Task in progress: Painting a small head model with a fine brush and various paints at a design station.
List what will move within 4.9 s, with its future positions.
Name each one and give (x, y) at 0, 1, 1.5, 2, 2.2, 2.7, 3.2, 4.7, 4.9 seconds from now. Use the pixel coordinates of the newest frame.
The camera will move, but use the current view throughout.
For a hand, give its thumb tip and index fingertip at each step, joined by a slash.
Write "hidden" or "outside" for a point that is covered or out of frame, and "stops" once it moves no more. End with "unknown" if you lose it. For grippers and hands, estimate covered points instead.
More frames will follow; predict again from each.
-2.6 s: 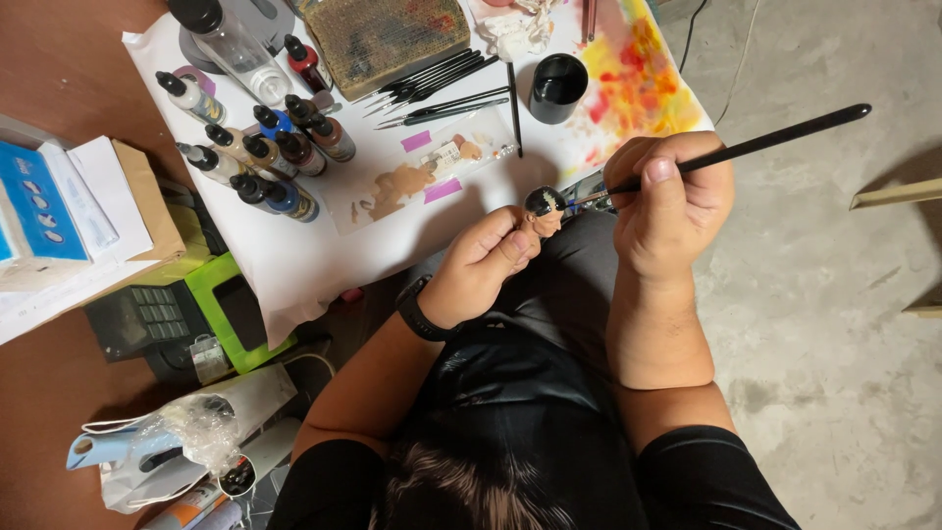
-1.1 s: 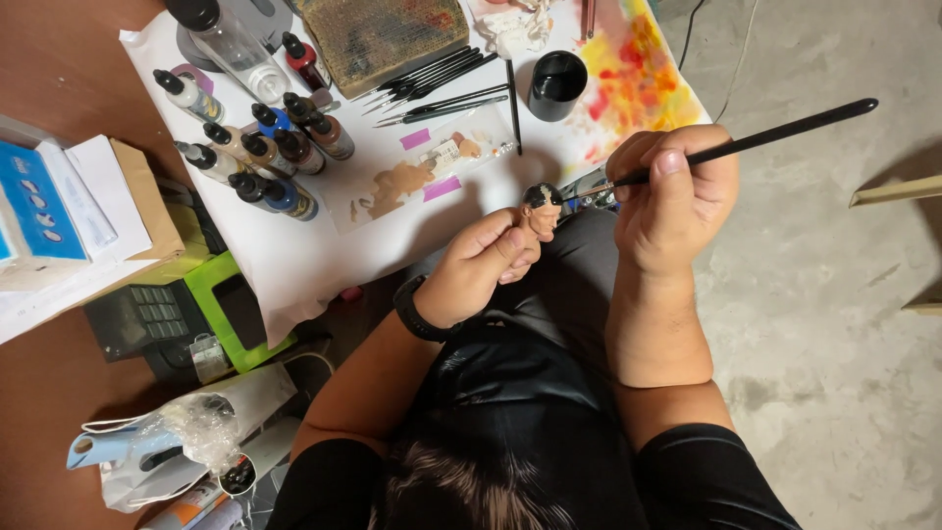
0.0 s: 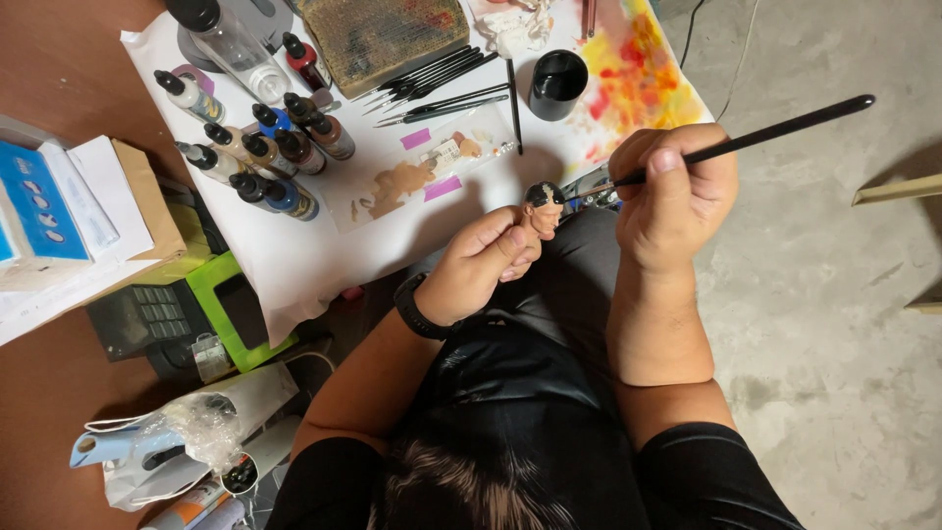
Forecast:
long black fine paintbrush: (717, 150) (715, 149) (715, 150) (711, 150) (713, 150) (712, 146) (713, 146) (715, 142) (732, 134)
right hand: (663, 152)/(653, 165) (664, 151)/(652, 164) (661, 153)/(648, 168) (656, 153)/(645, 168) (659, 153)/(645, 167) (661, 150)/(651, 164) (654, 148)/(646, 163) (661, 146)/(647, 157) (688, 133)/(673, 142)

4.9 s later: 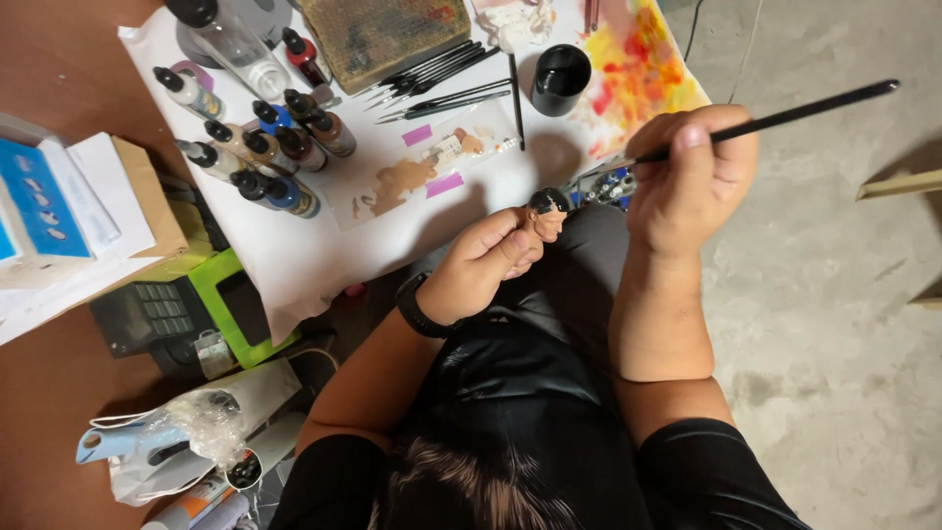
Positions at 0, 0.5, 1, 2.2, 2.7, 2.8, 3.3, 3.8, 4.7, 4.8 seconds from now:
small head model with black hair: (548, 211) (491, 167) (508, 222) (530, 238) (529, 236) (528, 236) (527, 236) (522, 228) (473, 164) (471, 163)
long black fine paintbrush: (740, 128) (701, 144) (733, 213) (697, 277) (692, 266) (706, 262) (698, 258) (747, 182) (603, 49) (632, 43)
left hand: (528, 225)/(537, 245) (483, 195)/(516, 198) (497, 232)/(525, 249) (511, 249)/(517, 266) (511, 247)/(517, 264) (510, 248)/(516, 264) (510, 247)/(516, 262) (506, 241)/(518, 260) (469, 191)/(483, 188) (462, 185)/(501, 186)
right hand: (696, 127)/(680, 137) (665, 130)/(673, 117) (697, 207)/(672, 203) (628, 268)/(612, 257) (623, 253)/(611, 249) (638, 250)/(625, 245) (630, 249)/(617, 242) (689, 164)/(668, 168) (581, 63)/(600, 82) (601, 51)/(600, 49)

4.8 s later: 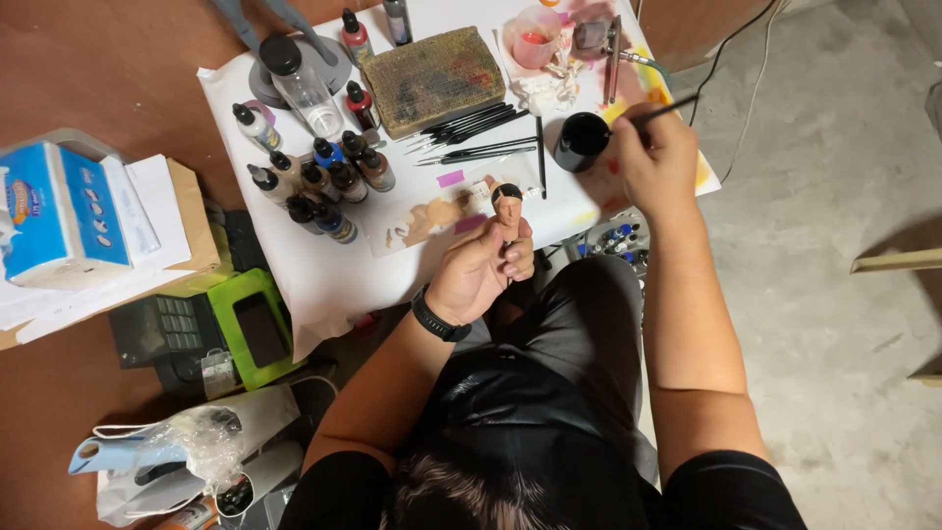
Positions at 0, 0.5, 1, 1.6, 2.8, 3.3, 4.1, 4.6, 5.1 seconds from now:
small head model with black hair: (506, 205) (527, 199) (559, 200) (562, 209) stops
long black fine paintbrush: (648, 116) (735, 221) (613, 326) (604, 331) (590, 326) stops
left hand: (497, 222)/(531, 226) (521, 222)/(552, 218) (561, 223)/(595, 209) (552, 223)/(599, 227) (561, 228)/(593, 210) stops
right hand: (621, 121)/(620, 120) (694, 208)/(707, 196) (570, 294)/(592, 291) (563, 296)/(580, 289) (561, 300)/(574, 289) stops

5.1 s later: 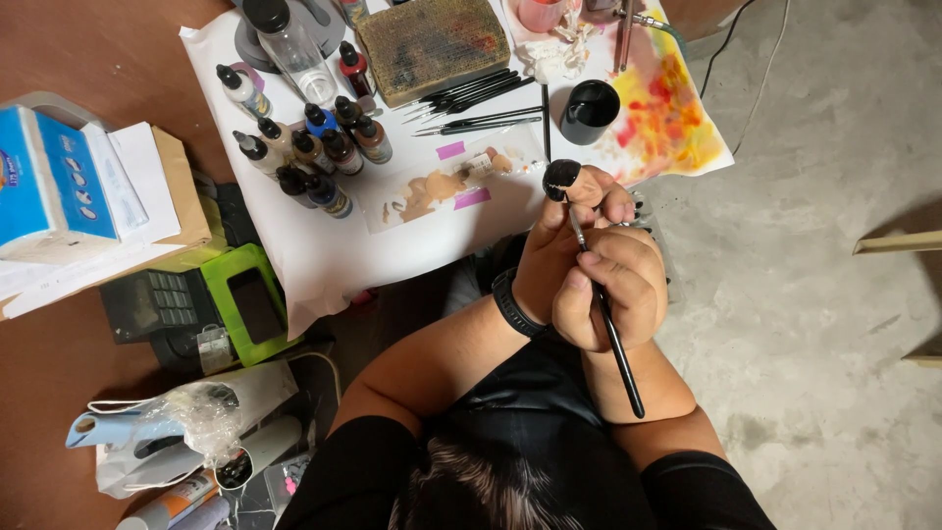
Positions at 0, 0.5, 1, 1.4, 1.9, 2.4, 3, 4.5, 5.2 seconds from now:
left hand: (575, 205)/(613, 189) (563, 192)/(608, 186) (571, 199)/(614, 188) (572, 202)/(615, 191) (577, 203)/(610, 188) (577, 208)/(606, 206) (590, 206)/(616, 219) (575, 196)/(607, 216) (575, 199)/(606, 217)
right hand: (573, 276)/(585, 263) (573, 273)/(581, 261) (576, 272)/(584, 261) (577, 273)/(585, 262) (575, 271)/(581, 260) (586, 279)/(590, 265) (574, 254)/(574, 246) (581, 250)/(579, 241) (582, 250)/(581, 243)

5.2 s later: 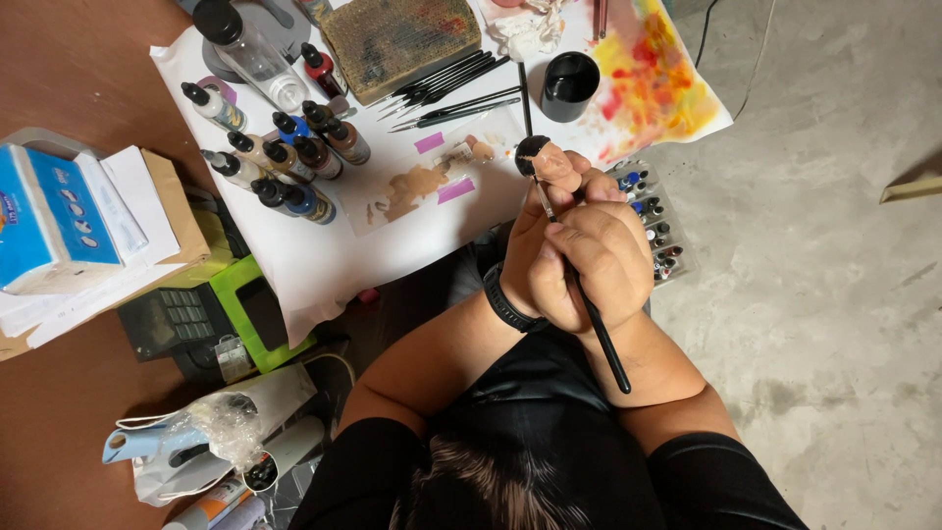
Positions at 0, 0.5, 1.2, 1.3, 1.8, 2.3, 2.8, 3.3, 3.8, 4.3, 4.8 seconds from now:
small head model with black hair: (545, 160) (546, 160) (547, 160) (547, 161) (549, 155) (547, 150) (548, 150) (549, 149) (548, 147) (509, 167) (507, 182)
long black fine paintbrush: (575, 278) (577, 277) (578, 278) (576, 279) (597, 287) (582, 264) (583, 263) (582, 262) (581, 259) (709, 207) (624, 44)
left hand: (548, 181)/(582, 196) (552, 186)/(582, 200) (557, 179)/(584, 190) (558, 182)/(587, 191) (543, 171)/(595, 194) (537, 161)/(567, 172) (549, 165)/(576, 172) (540, 161)/(565, 165) (534, 156)/(565, 159) (514, 191)/(538, 171) (501, 204)/(520, 204)
right hand: (547, 238)/(546, 230) (550, 236)/(544, 233) (548, 236)/(543, 233) (548, 236)/(543, 233) (564, 247)/(564, 234) (551, 224)/(549, 218) (551, 226)/(549, 220) (553, 227)/(553, 212) (550, 224)/(550, 212) (681, 177)/(690, 162) (592, 64)/(602, 63)

